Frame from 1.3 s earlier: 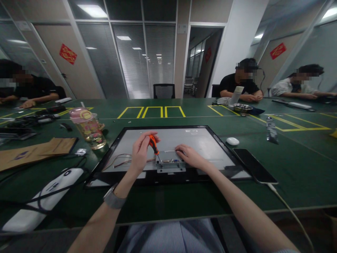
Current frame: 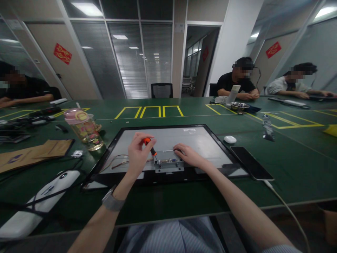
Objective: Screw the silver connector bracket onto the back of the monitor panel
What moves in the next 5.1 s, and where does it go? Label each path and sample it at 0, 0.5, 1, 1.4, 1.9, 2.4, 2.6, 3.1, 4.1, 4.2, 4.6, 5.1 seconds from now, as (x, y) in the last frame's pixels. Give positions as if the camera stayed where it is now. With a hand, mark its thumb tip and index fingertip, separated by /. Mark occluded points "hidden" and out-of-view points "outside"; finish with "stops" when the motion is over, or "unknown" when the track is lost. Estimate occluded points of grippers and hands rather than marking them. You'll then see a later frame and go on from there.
left hand: (155, 140)/(154, 138) (148, 137)/(153, 137) (153, 139)/(155, 139) (152, 139)/(155, 140) (153, 139)/(156, 136) (150, 138)/(155, 135) (150, 138)/(156, 139) (154, 139)/(157, 139) (149, 138)/(156, 134) (149, 138)/(157, 137) (148, 137)/(155, 135) (157, 141)/(157, 138)

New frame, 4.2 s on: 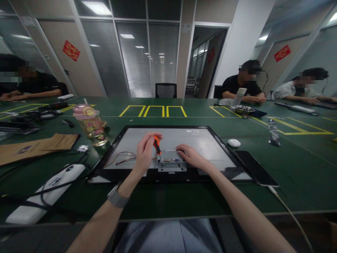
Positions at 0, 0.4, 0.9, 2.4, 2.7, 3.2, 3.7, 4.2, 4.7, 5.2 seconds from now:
orange and black screwdriver: (157, 148) (158, 147) (158, 148) (161, 147) (167, 149) (171, 151) (171, 149) (178, 150) stops
left hand: (154, 136)/(161, 136) (153, 135)/(159, 134) (161, 140)/(161, 137) (160, 142)/(164, 133) (166, 149)/(166, 140) (171, 150)/(170, 141) (169, 147)/(171, 138) (179, 145)/(185, 141) (179, 139)/(182, 136) (175, 141)/(181, 134)

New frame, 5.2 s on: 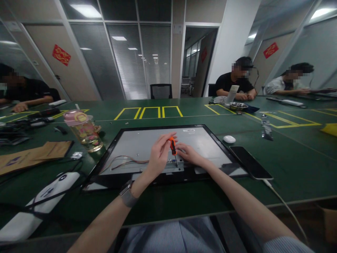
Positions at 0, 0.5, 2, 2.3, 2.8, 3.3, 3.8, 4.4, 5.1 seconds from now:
left hand: (170, 142)/(176, 135) (168, 140)/(171, 138) (169, 141)/(172, 137) (168, 142)/(174, 135) (168, 140)/(171, 134) stops
right hand: (176, 151)/(173, 153) (175, 150)/(174, 151) (174, 147)/(176, 153) (173, 148)/(174, 152) (172, 151)/(167, 148) stops

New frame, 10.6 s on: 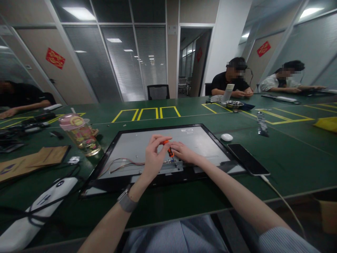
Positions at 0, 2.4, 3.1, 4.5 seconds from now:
right hand: (170, 151)/(166, 149) (227, 206)/(214, 215) (171, 151)/(167, 149) (172, 151)/(167, 149)

